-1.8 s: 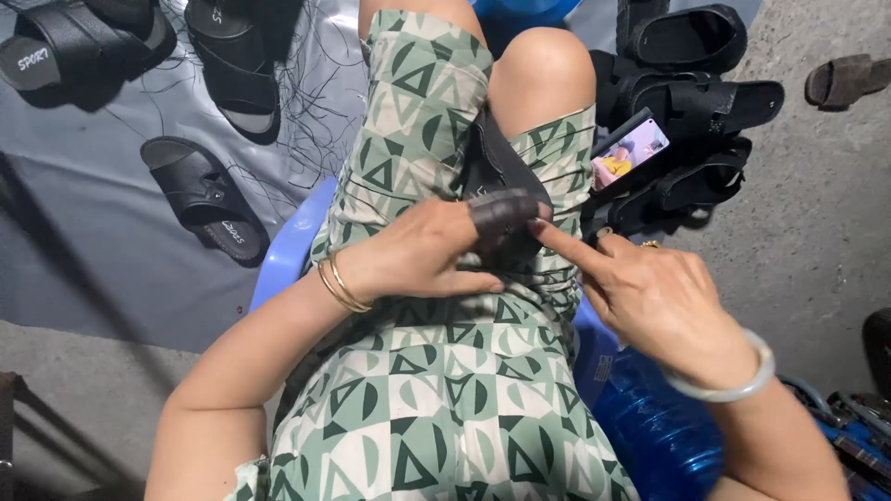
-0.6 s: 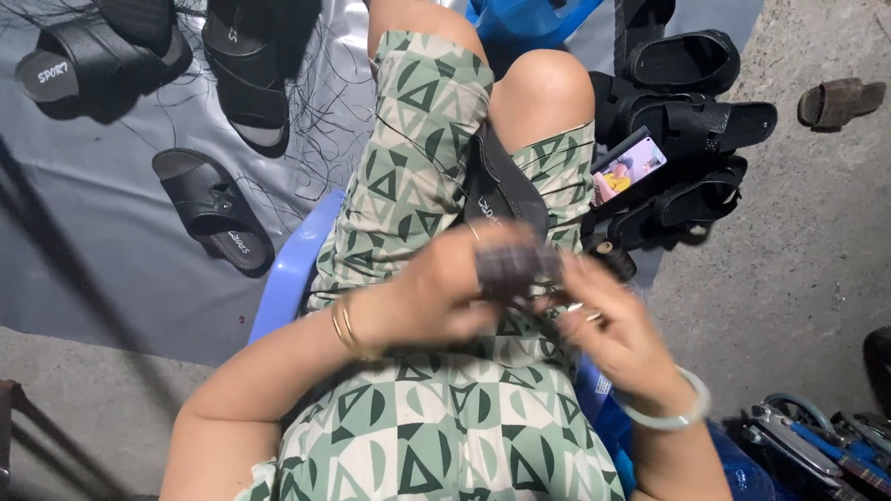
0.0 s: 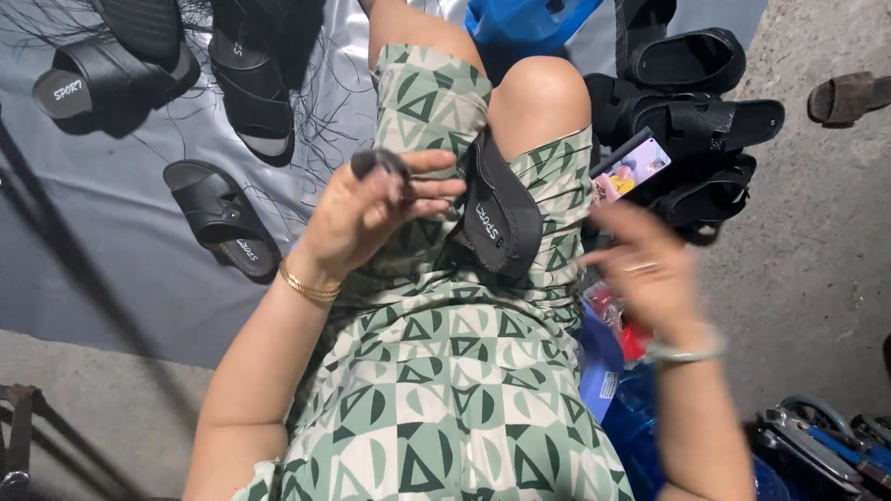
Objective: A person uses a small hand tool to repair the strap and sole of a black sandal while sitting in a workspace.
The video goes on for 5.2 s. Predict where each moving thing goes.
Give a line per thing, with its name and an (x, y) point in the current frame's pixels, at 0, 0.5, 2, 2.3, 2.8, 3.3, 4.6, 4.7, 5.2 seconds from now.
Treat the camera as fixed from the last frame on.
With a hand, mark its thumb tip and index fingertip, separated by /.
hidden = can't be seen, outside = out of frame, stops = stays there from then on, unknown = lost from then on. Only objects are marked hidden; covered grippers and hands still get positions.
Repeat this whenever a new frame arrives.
black SPORT slide sandal: (501, 206) (501, 206) (501, 206) (485, 169) (489, 165) (485, 158) (485, 167) (495, 163) (500, 164)
wooden-handled stitching awl: (576, 303) (584, 294) hidden (556, 292) (574, 298) (573, 295) (539, 276) (540, 277) (550, 284)
black stitching thread: hidden hidden hidden (369, 210) (369, 210) (369, 210) (372, 213) (382, 223) (390, 217)
left hand: (394, 179)/(425, 172) (328, 80)/(330, 106) (271, 165)/(244, 123) (503, 284)/(509, 208) (514, 279)/(519, 208) (511, 279)/(518, 207) (468, 272)/(457, 271) (468, 320)/(458, 308) (483, 285)/(494, 237)
right hand: (618, 249)/(616, 217) (603, 256)/(608, 279) (554, 261)/(560, 216) (567, 307)/(535, 270) (577, 302)/(538, 267) (565, 302)/(538, 264) (537, 285)/(520, 250) (540, 285)/(520, 252) (550, 298)/(526, 261)

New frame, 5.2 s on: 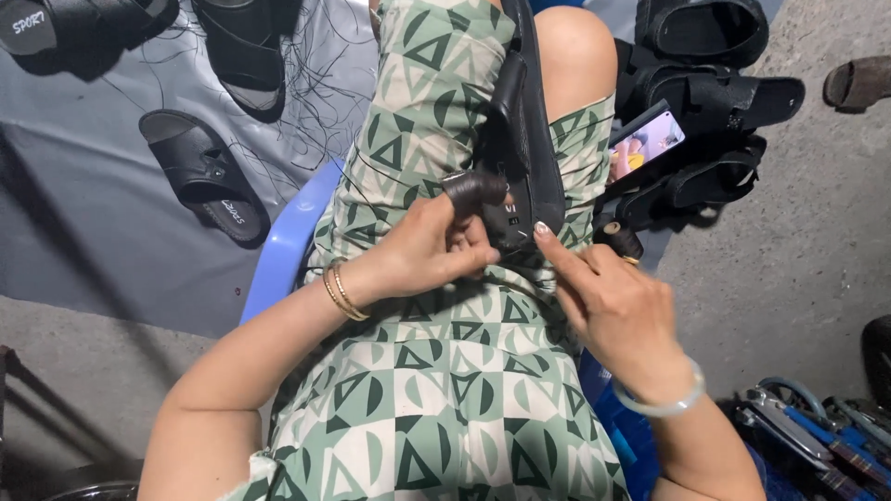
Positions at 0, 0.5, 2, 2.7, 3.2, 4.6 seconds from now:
wooden-handled stitching awl: (565, 264) (612, 334) (604, 270) (565, 317) (554, 291) (602, 267)
black stitching thread: (397, 184) (392, 183) hidden (458, 196) hidden (382, 173)
left hand: (495, 263)/(510, 212) (495, 237)/(512, 212) (352, 45)/(363, 79) outside/(380, 13) outside (528, 262)/(471, 218)
right hand: (563, 280)/(542, 239) (607, 344)/(585, 319) (570, 259)/(569, 268) (589, 279)/(587, 297) (603, 230)/(590, 252) (598, 279)/(559, 234)

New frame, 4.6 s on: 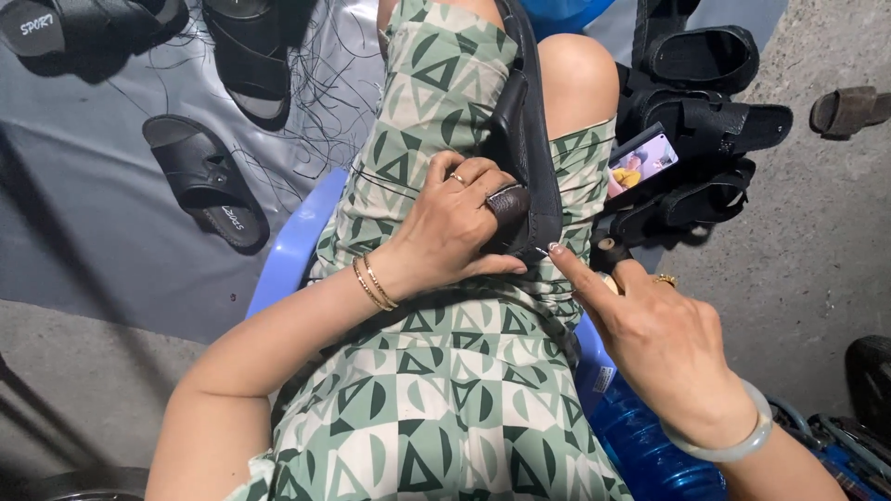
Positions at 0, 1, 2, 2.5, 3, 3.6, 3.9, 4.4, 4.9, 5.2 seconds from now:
wooden-handled stitching awl: (601, 280) (579, 256) (554, 260) (643, 298) (647, 311) (672, 339) (629, 341) (579, 299) (584, 297) (586, 296)
black stitching thread: (387, 181) (387, 181) (496, 222) (537, 254) (392, 188) (389, 186) (656, 312) (580, 271) hidden hidden
left hand: (529, 274)/(475, 229) (532, 260)/(501, 211) (495, 252)/(498, 227) (428, 240)/(420, 236) (515, 238)/(493, 239) (507, 235)/(464, 245) (425, 147)/(402, 154) (534, 327)/(488, 328) (517, 277)/(517, 249) (415, 219)/(381, 212)
right hand: (597, 292)/(560, 246) (569, 266)/(557, 244) (555, 266)/(534, 229) (619, 314)/(599, 261) (632, 322)/(594, 276) (643, 358)/(629, 303) (629, 331)/(606, 322) (563, 276)/(543, 282) (611, 294)/(597, 256) (886, 253)/(871, 242)

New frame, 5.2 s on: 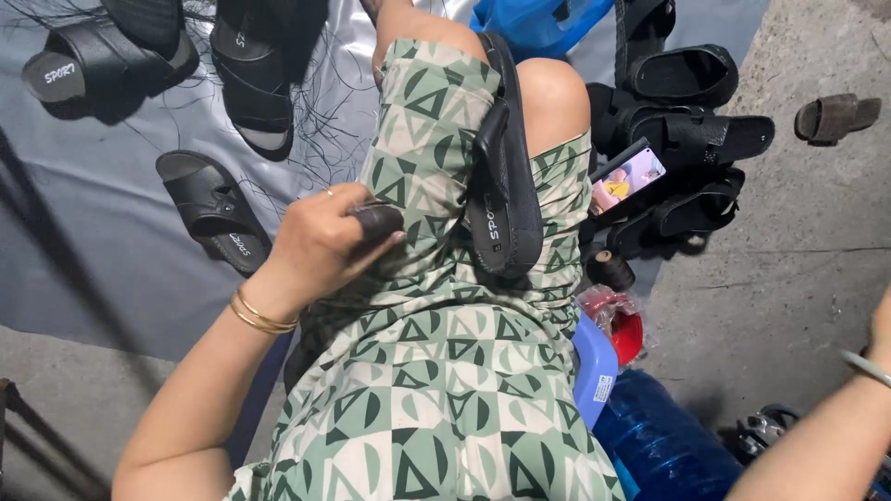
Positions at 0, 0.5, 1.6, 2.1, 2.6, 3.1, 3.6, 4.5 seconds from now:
wooden-handled stitching awl: (571, 301) (575, 300) (579, 274) (578, 267) (553, 260) (547, 271) (544, 277) hidden
black stitching thread: hidden hidden (466, 223) (376, 201) (376, 201) (431, 233) (492, 269) hidden
left hand: (408, 235)/(376, 230) (321, 67)/(329, 100) (462, 257)/(437, 228) (522, 282)/(473, 239) (510, 279)/(478, 238) (182, 190)/(149, 182) (474, 331)/(465, 319) (505, 264)/(518, 241)
right hand: (866, 252)/(852, 242) (593, 269)/(598, 292) (580, 283)/(534, 248) (573, 282)/(545, 249) (540, 282)/(535, 260) (539, 290)/(501, 251) (544, 280)/(526, 260) (647, 347)/(612, 291)

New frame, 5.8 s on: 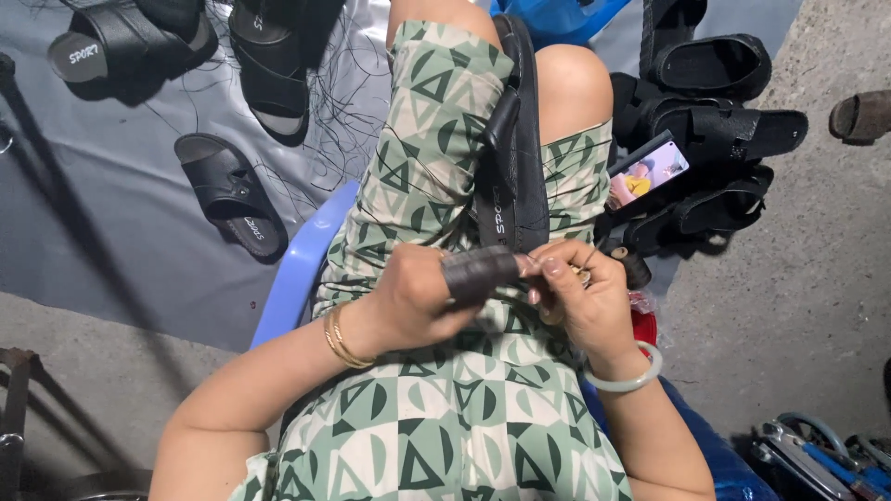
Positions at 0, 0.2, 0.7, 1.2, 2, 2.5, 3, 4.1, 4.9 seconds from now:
black SPORT slide sandal: (512, 146) (512, 146) (512, 146) (512, 146) (543, 166) (543, 173) (502, 181) (484, 160) (491, 161)
wooden-handled stitching awl: (560, 303) (563, 303) (572, 301) (582, 300) (572, 269) (566, 252) hidden outside outside
blue plastic bag: (557, 19) (557, 19) (557, 19) (557, 19) (557, 19) (557, 19) (557, 19) (866, 285) (730, 405)
black stitching thread: (564, 264) (531, 277) (825, 238) hidden hidden hidden hidden hidden hidden
left hand: (489, 290)/(500, 283) (517, 317)/(535, 304) (382, 213)/(379, 202) (314, 57)/(316, 100) (118, 87)/(92, 97) (524, 323)/(502, 292) (492, 303)/(438, 288) (476, 285)/(468, 247) (479, 245)/(458, 229)
right hand: (547, 257)/(532, 267) (543, 296)/(510, 278) (785, 238)/(787, 212) (628, 247)/(619, 275) (544, 232)/(582, 168) (540, 250)/(571, 195) (709, 20)/(724, 18) outside (813, 460)/(784, 466)

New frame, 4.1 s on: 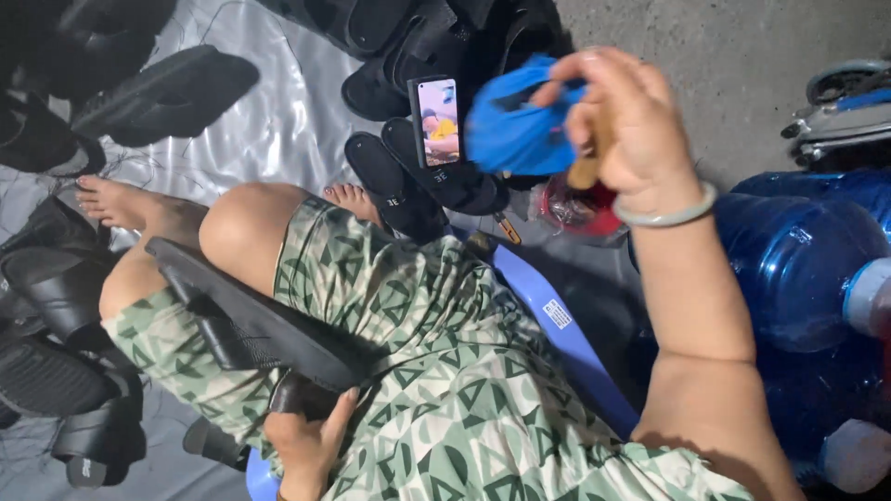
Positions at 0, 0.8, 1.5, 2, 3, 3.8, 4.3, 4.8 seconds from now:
black SPORT slide sandal: (258, 317) (260, 314) (247, 338) (245, 301) (216, 308) (229, 306) (223, 307) (201, 341)
wooden-handled stitching awl: (590, 156) (766, 267) (701, 334) (475, 288) (315, 313) (357, 363) (337, 354) (330, 368)
blue plastic bag: (522, 125) (657, 215) (630, 295) (605, 322) (494, 440) stops
black stitching thread: hidden hidden hidden hidden hidden (237, 435) (237, 435) (224, 451)
left hand: (348, 390)/(314, 376) (309, 376)/(294, 375) (312, 386)/(307, 399) (306, 347)/(309, 364) (288, 419)/(282, 440) (325, 385)/(284, 377) (328, 388)/(274, 380) (291, 410)/(281, 429)
right hand: (583, 59)/(562, 76) (747, 197)/(735, 224) (661, 289)/(662, 307) (466, 293)/(448, 280) (311, 336)/(283, 309) (362, 373)/(331, 371) (349, 347)/(294, 368) (344, 371)/(298, 369)

